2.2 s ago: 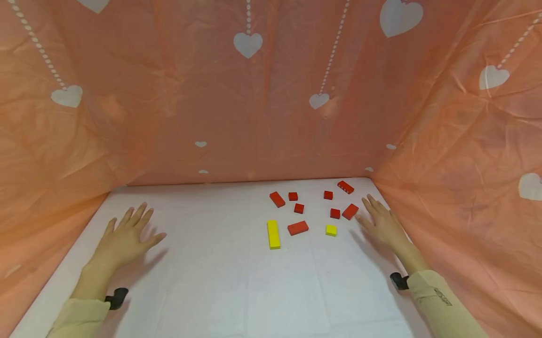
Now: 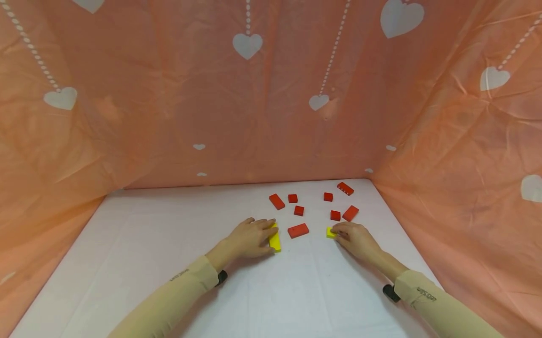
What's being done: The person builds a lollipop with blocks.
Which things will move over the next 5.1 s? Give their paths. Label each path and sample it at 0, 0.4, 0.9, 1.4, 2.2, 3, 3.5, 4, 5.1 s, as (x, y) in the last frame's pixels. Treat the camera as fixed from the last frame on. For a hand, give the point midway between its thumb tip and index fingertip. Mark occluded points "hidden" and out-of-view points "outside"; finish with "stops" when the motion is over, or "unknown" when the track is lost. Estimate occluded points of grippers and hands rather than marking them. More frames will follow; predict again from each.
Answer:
long yellow block: (275, 238) (275, 238) (271, 240) (257, 244) (247, 258) stops
small yellow square block: (331, 233) (332, 233) (326, 228) (292, 216) (252, 227) (250, 233) (248, 235) stops
left hand: (273, 241) (273, 243) (271, 243) (256, 247) (244, 263) stops
right hand: (331, 236) (330, 237) (324, 230) (291, 219) (250, 228) (249, 230) (247, 234) stops

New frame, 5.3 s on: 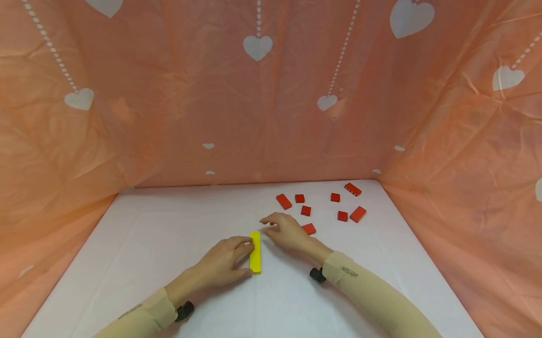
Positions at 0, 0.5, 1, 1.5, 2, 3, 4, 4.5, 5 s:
red rectangular block: (307, 229) (307, 229) (305, 230) (304, 231) (288, 222) (255, 226) stops
right hand: (259, 228) (296, 222) (305, 231) (305, 231) (289, 223) (256, 227) (256, 228) (262, 221) (292, 204)

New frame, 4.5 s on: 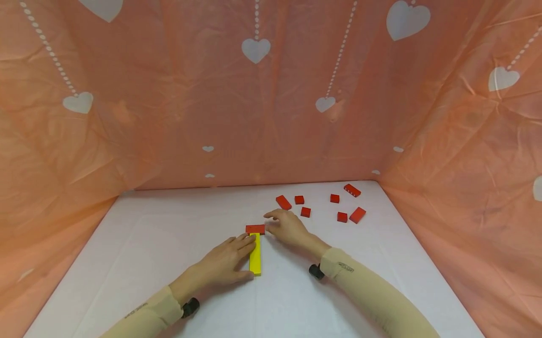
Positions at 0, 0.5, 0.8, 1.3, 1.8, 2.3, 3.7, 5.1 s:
small red square block: (306, 212) (306, 212) (306, 212) (305, 212) (304, 212) (283, 206) (250, 221) (251, 220)
right hand: (262, 223) (292, 205) (300, 207) (303, 212) (300, 211) (280, 205) (247, 221) (252, 215)

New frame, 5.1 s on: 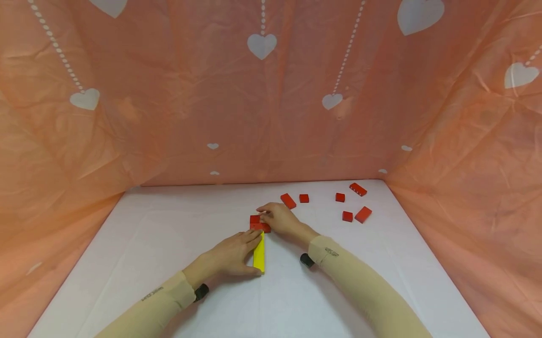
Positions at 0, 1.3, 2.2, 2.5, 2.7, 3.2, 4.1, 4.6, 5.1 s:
small red square block: (304, 198) (303, 198) (303, 196) (296, 196) (287, 200) (272, 212) (265, 219) stops
right hand: (256, 214) (300, 197) (299, 196) (291, 198) (283, 201) (266, 214) (264, 216) stops

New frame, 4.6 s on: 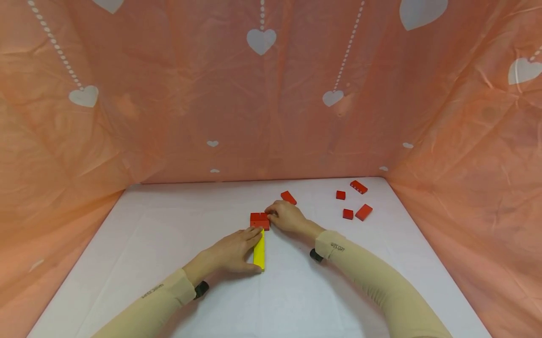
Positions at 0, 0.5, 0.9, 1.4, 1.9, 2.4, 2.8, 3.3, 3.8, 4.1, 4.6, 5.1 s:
red rectangular block: (289, 198) (289, 198) (289, 198) (289, 198) (288, 198) (288, 200) (286, 200) (265, 200) (247, 205) (244, 210) stops
right hand: (263, 215) (263, 216) (263, 215) (274, 199) (282, 198) (284, 201) (280, 200) (259, 200) (241, 207) stops

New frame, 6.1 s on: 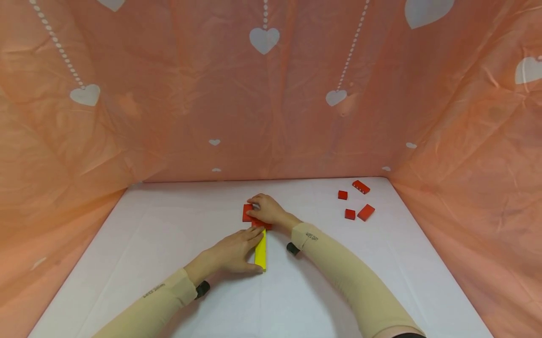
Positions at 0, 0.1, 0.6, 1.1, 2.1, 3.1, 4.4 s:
red rectangular block: (366, 212) (366, 212) (366, 212) (366, 212) (366, 212) (351, 204) (289, 207)
right hand: (244, 207) (244, 206) (264, 197) (310, 192) (361, 211) (347, 202) (283, 207)

